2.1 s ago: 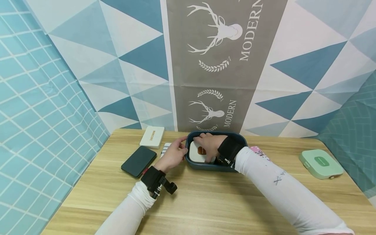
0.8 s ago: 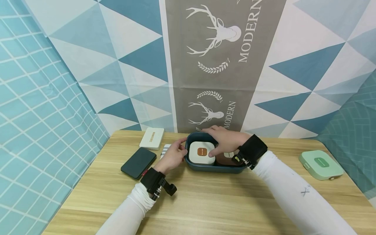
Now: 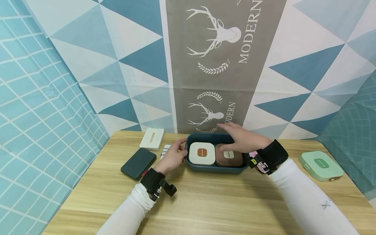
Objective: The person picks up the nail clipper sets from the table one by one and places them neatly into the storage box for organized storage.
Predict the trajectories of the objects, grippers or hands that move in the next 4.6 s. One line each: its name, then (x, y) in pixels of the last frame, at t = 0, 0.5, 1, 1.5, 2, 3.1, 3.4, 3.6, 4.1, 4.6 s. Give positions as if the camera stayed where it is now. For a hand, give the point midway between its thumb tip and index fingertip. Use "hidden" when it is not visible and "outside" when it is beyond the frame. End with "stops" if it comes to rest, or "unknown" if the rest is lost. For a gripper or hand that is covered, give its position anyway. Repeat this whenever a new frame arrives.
right hand: (216, 137) (229, 132) (242, 131) (257, 133) (274, 136) (296, 144) (301, 149) (304, 151) (312, 155) (318, 159)

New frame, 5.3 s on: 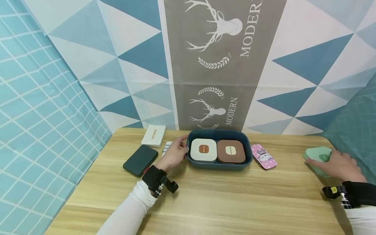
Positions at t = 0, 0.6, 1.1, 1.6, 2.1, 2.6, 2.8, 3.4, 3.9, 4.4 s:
mint green square nail clipper case: (324, 161) (319, 158) (317, 157) (317, 157) (315, 155) (312, 152) (310, 151) (309, 148) (309, 146) (306, 143)
right hand: (323, 156) (324, 157) (324, 157) (323, 157) (322, 155) (320, 151) (317, 149) (316, 146) (315, 143) (311, 141)

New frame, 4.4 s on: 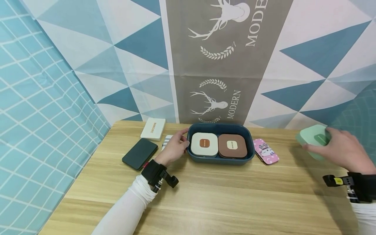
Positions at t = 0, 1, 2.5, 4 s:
mint green square nail clipper case: (317, 142) (304, 130) (279, 123) (252, 124)
right hand: (316, 137) (300, 127) (276, 121) (248, 124)

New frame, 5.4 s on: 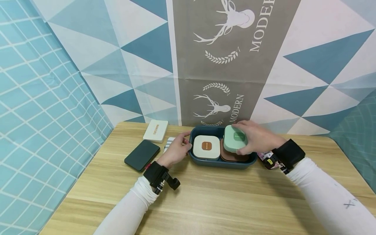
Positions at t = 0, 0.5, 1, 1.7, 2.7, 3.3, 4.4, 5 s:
mint green square nail clipper case: (236, 138) (234, 141) (234, 143) (234, 145) stops
right hand: (232, 139) (230, 142) (230, 144) (230, 146) (230, 147) (230, 147) (230, 147) (233, 145)

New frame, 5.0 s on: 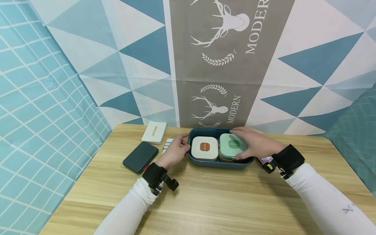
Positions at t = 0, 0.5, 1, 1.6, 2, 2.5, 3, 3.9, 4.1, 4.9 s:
left hand: (186, 139) (186, 139) (186, 139) (186, 140) (186, 140) (186, 140) (186, 139) (183, 138) (180, 136) (167, 135)
right hand: (231, 145) (235, 142) (239, 141) (247, 142) (250, 143) (250, 146) stops

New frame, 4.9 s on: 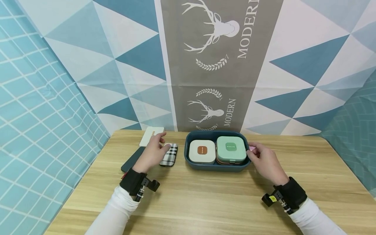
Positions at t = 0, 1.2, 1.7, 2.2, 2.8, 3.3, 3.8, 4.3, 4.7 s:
dark teal rectangular nail clipper case: (134, 160) (134, 160) (142, 161) (142, 161) (142, 161) (142, 161) (142, 160) (143, 158) (147, 154)
left hand: (164, 139) (146, 148) (142, 154) (140, 157) (139, 159) (139, 159) (138, 158) (140, 155) (144, 151)

